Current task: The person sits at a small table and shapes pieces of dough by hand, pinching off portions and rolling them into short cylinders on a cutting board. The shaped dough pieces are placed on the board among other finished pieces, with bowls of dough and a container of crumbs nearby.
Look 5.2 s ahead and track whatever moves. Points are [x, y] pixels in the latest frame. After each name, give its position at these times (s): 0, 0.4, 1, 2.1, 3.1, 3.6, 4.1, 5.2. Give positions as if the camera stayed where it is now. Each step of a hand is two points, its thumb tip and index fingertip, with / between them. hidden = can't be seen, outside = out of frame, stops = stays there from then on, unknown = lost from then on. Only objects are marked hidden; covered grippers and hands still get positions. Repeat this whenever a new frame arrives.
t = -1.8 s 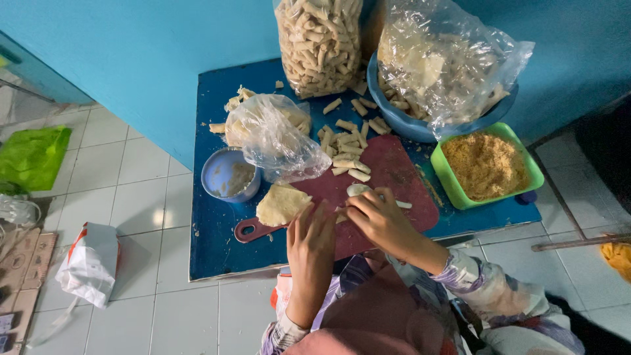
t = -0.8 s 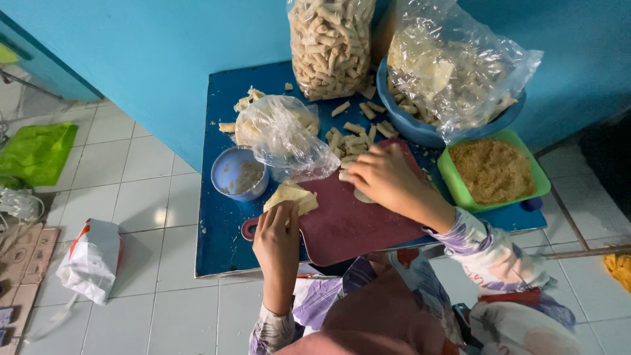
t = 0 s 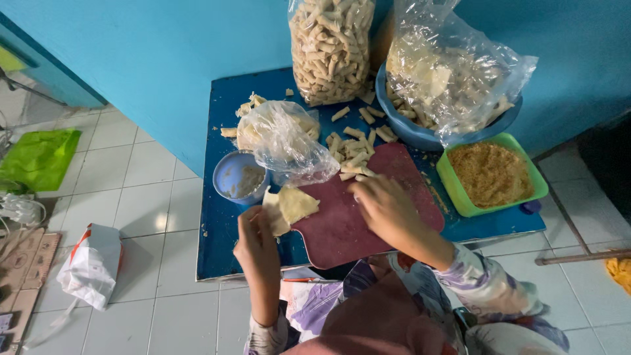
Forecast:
white plastic spoon: [372, 198] [375, 197] [353, 204] [379, 197] stops
pale dough wrapper piece: [275, 213] [346, 220] [338, 221] [347, 219] [353, 227] [354, 227] [346, 228] [355, 227]
left hand: [264, 216]/[261, 213] [354, 235]/[354, 224] [356, 250]/[364, 230] [353, 246]/[357, 227] [335, 240]/[326, 240] [341, 238]/[330, 226] [348, 242]/[320, 216] [346, 236]/[340, 236]
right hand: [361, 206]/[350, 190] [384, 207]/[379, 193] [366, 219]/[352, 207] [395, 213]/[389, 204] [468, 171]/[472, 168] [430, 183]/[435, 182] [359, 240]/[348, 227] [373, 228]/[379, 221]

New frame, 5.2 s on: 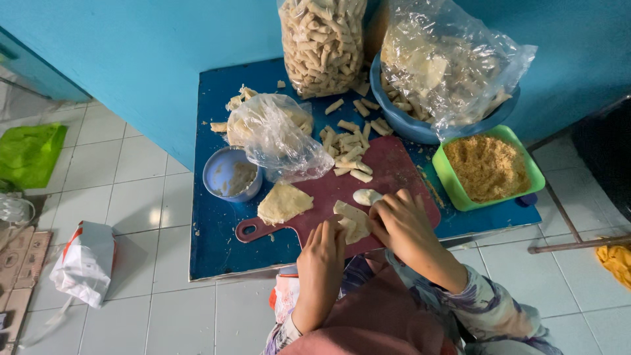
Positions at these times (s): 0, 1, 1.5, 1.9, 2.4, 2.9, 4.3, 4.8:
pale dough wrapper piece: [351, 222] [347, 221] [342, 214] [341, 214] [340, 212] [341, 210] [341, 162] [362, 167]
left hand: [342, 231]/[335, 231] [345, 246]/[340, 236] [345, 233]/[335, 230] [339, 232]/[338, 227] [340, 226]/[338, 223] [341, 227]/[334, 216] [298, 205]/[296, 204] [274, 198]/[273, 197]
right hand: [369, 222]/[375, 215] [361, 239]/[353, 223] [352, 233]/[348, 226] [359, 232]/[352, 223] [354, 227]/[350, 217] [357, 233]/[348, 218] [340, 172]/[342, 163] [322, 215]/[301, 199]

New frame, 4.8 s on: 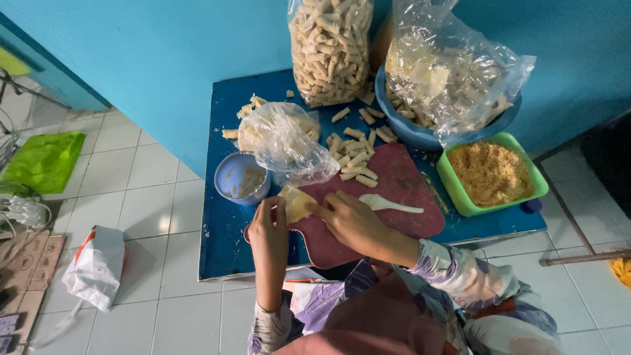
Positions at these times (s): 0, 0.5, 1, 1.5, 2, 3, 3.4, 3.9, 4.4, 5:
white plastic spoon: [384, 204] [384, 204] [384, 204] [384, 204] [384, 204] [384, 203] [372, 198] [352, 208] [352, 198] [376, 202]
pale dough wrapper piece: [293, 203] [278, 213] [329, 224] [336, 224] [344, 227] [350, 221] stops
pale dough wrapper piece: hidden hidden hidden hidden [332, 221] [294, 199] [292, 205] stops
left hand: [281, 203]/[280, 202] [263, 216]/[268, 211] [325, 228]/[326, 224] [334, 225]/[336, 225] [323, 217]/[330, 216] [322, 213]/[308, 194] [334, 228]/[321, 225] [340, 236]/[337, 228] [341, 235]/[336, 227] [336, 237]/[337, 230]
right hand: [328, 221]/[307, 204] [324, 219]/[307, 204] [336, 228]/[335, 218] [346, 220]/[344, 215] [349, 214]/[356, 213] [390, 209]/[389, 193] [386, 210]/[379, 201] [367, 226]/[357, 213] [368, 212]/[358, 200] [393, 220]/[394, 213]

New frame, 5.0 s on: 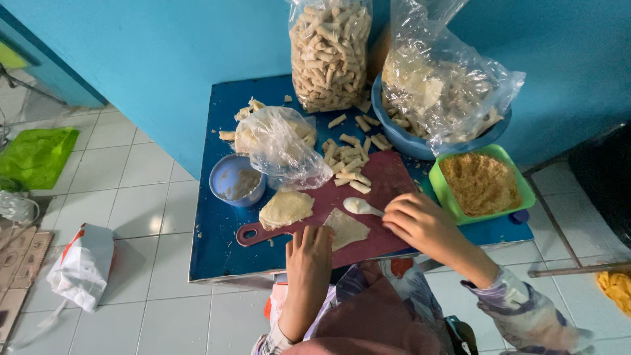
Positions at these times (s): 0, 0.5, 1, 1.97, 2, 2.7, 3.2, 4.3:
pale dough wrapper piece: [345, 229] [341, 231] [341, 230] [332, 228] [332, 228] [340, 225] stops
left hand: [328, 242]/[329, 235] [317, 239]/[307, 238] [320, 237]/[312, 231] [336, 244]/[317, 229] [335, 244]/[317, 229] [333, 241]/[334, 235] [333, 237]/[327, 232] [335, 240]/[329, 231]
right hand: [385, 227]/[386, 220] [469, 191]/[466, 182] [466, 183]/[469, 187] [341, 238]/[342, 230] [341, 237]/[343, 229] [352, 232]/[356, 225] [353, 230]/[348, 224] [345, 236]/[342, 215]

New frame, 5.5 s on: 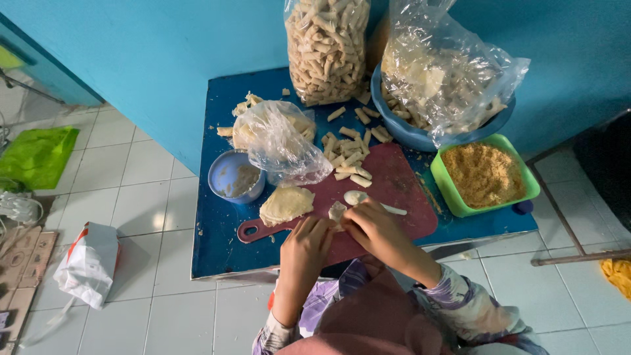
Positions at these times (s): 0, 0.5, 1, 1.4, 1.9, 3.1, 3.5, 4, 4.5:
pale dough wrapper piece: [337, 216] [338, 215] [339, 215] [340, 215] [339, 220] [369, 170] [374, 164] stops
pale dough wrapper piece: [286, 204] [286, 204] [286, 204] [286, 204] [286, 204] [288, 197] [312, 202] [347, 218] [345, 219]
left hand: [332, 230]/[330, 225] [331, 238]/[334, 231] [330, 234]/[333, 224] [335, 233]/[335, 210] [329, 235]/[333, 214] [293, 202]/[291, 201] [321, 214]/[318, 212] [355, 241]/[359, 229] [355, 242]/[359, 232]
right hand: [346, 229]/[346, 221] [346, 237]/[343, 222] [348, 230]/[345, 218] [349, 231]/[342, 218] [350, 227]/[344, 215] [352, 192]/[353, 182] [372, 198]/[384, 191] [369, 208]/[369, 202] [370, 219]/[363, 210]

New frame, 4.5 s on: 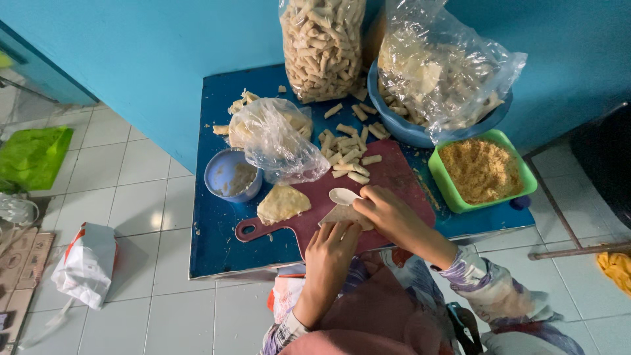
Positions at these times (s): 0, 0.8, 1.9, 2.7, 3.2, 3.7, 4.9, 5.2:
white plastic spoon: [350, 198] [350, 197] [357, 194] [355, 189] [351, 202] [353, 190] [374, 201] [377, 201]
left hand: [354, 239]/[358, 229] [358, 234]/[357, 228] [357, 236]/[357, 228] [356, 234]/[357, 227] [357, 234]/[358, 227] [357, 234]/[357, 227] [351, 232]/[353, 221] [327, 230]/[313, 227]
right hand: [368, 216]/[361, 207] [369, 216]/[358, 202] [374, 208]/[359, 192] [374, 203]/[356, 189] [377, 219]/[356, 203] [368, 201]/[354, 191] [400, 224]/[393, 214] [457, 170]/[457, 161]

